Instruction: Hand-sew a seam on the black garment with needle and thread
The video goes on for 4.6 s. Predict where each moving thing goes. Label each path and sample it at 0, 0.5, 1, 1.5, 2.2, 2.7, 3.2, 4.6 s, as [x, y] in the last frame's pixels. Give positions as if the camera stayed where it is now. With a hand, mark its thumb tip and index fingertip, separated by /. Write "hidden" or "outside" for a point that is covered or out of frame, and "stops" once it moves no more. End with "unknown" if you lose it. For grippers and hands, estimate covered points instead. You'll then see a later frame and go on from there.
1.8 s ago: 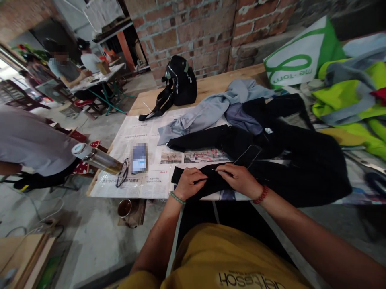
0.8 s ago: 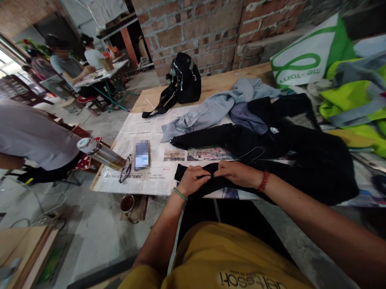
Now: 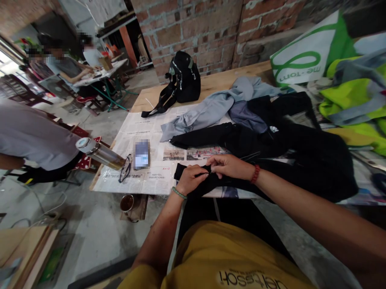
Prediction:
right hand: [211, 170]/[207, 167] [207, 164]/[211, 167] [207, 165]/[213, 171] [211, 162]/[208, 164] [211, 173]/[207, 172] [210, 173]/[207, 171] [209, 171]/[211, 173] [206, 166]/[205, 167]

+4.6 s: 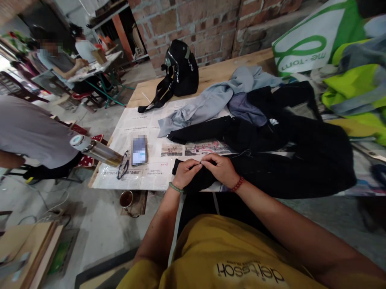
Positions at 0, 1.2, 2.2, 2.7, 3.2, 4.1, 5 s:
sewing needle with thread: [201, 162] [213, 131] hidden hidden [284, 110] [202, 167] [204, 168]
right hand: [203, 161]/[203, 163] [213, 132]/[212, 136] unknown

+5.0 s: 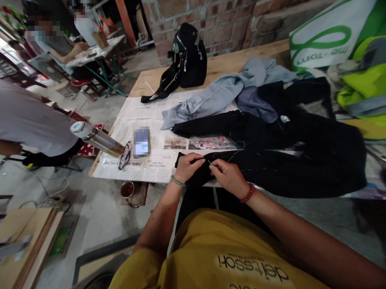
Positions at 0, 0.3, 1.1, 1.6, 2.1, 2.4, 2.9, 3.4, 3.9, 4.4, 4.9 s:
sewing needle with thread: [209, 162] [208, 161] [208, 158] [211, 149] [205, 151] [209, 149] [219, 136] [213, 132] [271, 85] [300, 60] [211, 156]
left hand: [204, 160]/[204, 160] [206, 163]/[209, 161] [206, 162]/[210, 160] [206, 161]/[208, 159] [199, 155]/[204, 152] [206, 159]/[207, 158] [205, 159]/[205, 160] [205, 160]/[204, 159] [204, 159]/[204, 159] [204, 159]/[204, 159] [201, 158]/[202, 157]
right hand: [211, 167]/[210, 169] [211, 163]/[211, 169] [209, 157]/[207, 158] [213, 146]/[214, 147] [208, 152]/[209, 151] [209, 148]/[211, 149] [218, 131]/[222, 133] [217, 132]/[214, 130] [275, 88]/[268, 85] [302, 64]/[298, 64] [213, 161]/[208, 160]

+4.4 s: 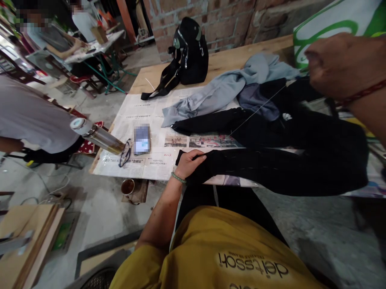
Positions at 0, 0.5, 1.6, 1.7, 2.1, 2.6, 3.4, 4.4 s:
black garment: [303, 136] [304, 135] [304, 135] [304, 135] [304, 135] [303, 135] [309, 137] [331, 151]
sewing needle with thread: [306, 55] [212, 153] [208, 150] [207, 150] [209, 151] [206, 152] [209, 154] [210, 163]
right hand: [308, 59]/[304, 59] [214, 158]/[209, 157] [217, 151]/[207, 153] [215, 150]/[207, 151] [207, 147]/[205, 145] [202, 145]/[208, 150] [214, 164]/[210, 157] [212, 163]/[211, 164]

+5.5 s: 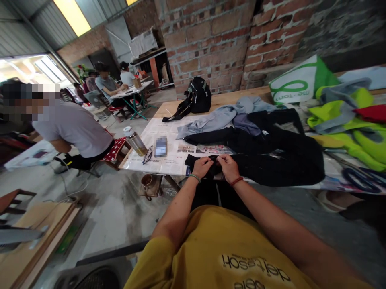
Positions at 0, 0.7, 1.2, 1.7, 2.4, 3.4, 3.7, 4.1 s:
black garment: [277, 148] [276, 147] [274, 144] [276, 146] [268, 149] [281, 143] stops
sewing needle with thread: [217, 158] [215, 160] [223, 155] [219, 141] [243, 110] [219, 151] [233, 145] [226, 152]
right hand: [217, 157]/[217, 158] [216, 159]/[217, 160] [227, 150]/[229, 151] [224, 138]/[224, 138] [244, 112]/[243, 110] [219, 151]/[217, 153] [235, 144]/[232, 145] [226, 152]/[223, 154]

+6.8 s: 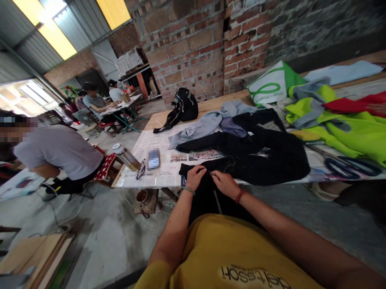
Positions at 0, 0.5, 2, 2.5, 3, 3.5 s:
sewing needle with thread: [210, 173] [211, 174] [208, 167] [207, 169] [208, 164] [207, 168]
right hand: [213, 176]/[209, 176] [212, 176]/[211, 178] [209, 165]/[211, 170] [207, 168]/[207, 171] [208, 163]/[209, 164] [207, 167]/[208, 168]

